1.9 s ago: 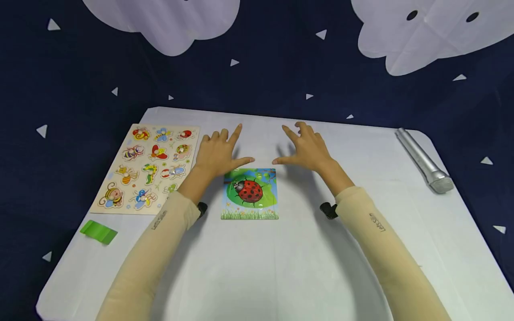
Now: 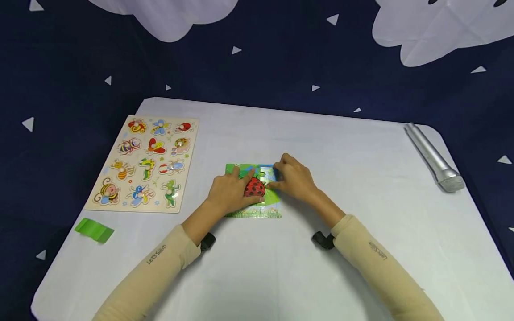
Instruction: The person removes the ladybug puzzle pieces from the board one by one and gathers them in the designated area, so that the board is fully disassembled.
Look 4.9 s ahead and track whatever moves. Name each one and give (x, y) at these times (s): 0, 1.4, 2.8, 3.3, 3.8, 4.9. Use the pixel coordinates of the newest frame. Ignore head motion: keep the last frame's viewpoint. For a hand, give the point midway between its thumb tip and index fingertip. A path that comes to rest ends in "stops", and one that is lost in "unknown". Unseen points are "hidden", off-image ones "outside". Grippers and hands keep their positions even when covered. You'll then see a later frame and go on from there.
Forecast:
blue and green corner puzzle piece: (268, 173) (363, 177) (371, 181) stops
left hand: (260, 185) (259, 186) (244, 187) stops
right hand: (271, 177) (367, 180) (275, 177) (257, 177) (256, 178) (252, 179)

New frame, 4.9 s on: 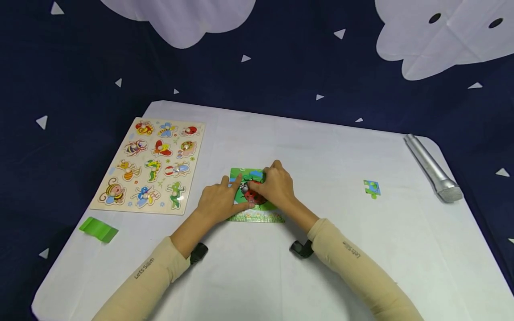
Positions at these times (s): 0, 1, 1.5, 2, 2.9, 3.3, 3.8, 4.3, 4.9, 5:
blue, green and red edge puzzle piece: (257, 177) (334, 176) (344, 180) stops
right hand: (257, 183) (337, 176) (347, 181) (333, 176) (249, 182) (247, 182) stops

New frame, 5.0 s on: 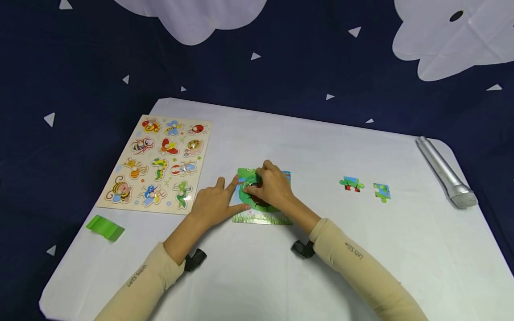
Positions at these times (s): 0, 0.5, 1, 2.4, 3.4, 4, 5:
green corner puzzle piece with ladybug eye: (247, 176) (248, 176) (248, 177) (267, 177) (322, 180) stops
left hand: (244, 192) (244, 191) (244, 192) (245, 192) (245, 192) (250, 196) (252, 200)
right hand: (251, 182) (252, 183) (252, 182) (272, 180) (326, 183) (290, 197) (285, 199)

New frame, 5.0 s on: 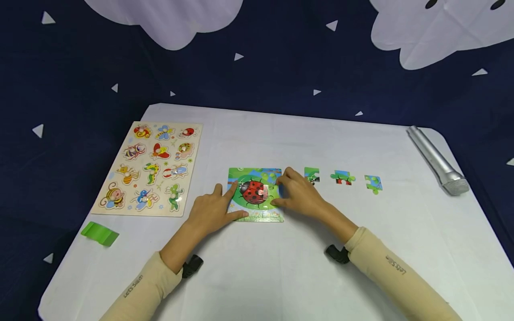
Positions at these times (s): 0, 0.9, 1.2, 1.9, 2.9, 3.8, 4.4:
red and light green edge puzzle piece: (271, 193) (269, 192) (268, 192) (267, 192) (362, 203) (377, 207) (377, 207)
right hand: (275, 196) (270, 194) (267, 189) (267, 192) (357, 206) (352, 200) (263, 194)

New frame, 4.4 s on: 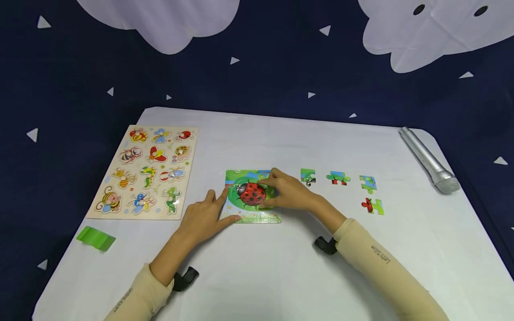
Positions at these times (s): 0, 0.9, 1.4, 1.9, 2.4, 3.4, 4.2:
red black-spotted puzzle piece: (252, 195) (251, 193) (250, 193) (251, 192) (250, 193) (284, 196) (341, 199)
right hand: (260, 196) (251, 195) (251, 193) (250, 196) (251, 194) (284, 199) (342, 199)

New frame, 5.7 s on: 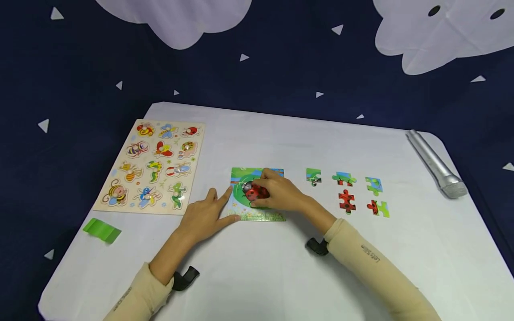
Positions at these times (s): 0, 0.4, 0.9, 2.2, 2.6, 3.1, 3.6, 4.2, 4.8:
green edge puzzle piece with red tab: (239, 193) (239, 193) (239, 193) (240, 188) (238, 188) (239, 186) (277, 188) (312, 196) (314, 197)
right hand: (253, 195) (246, 195) (245, 195) (240, 190) (240, 192) (239, 188) (273, 192) (309, 199) (290, 202)

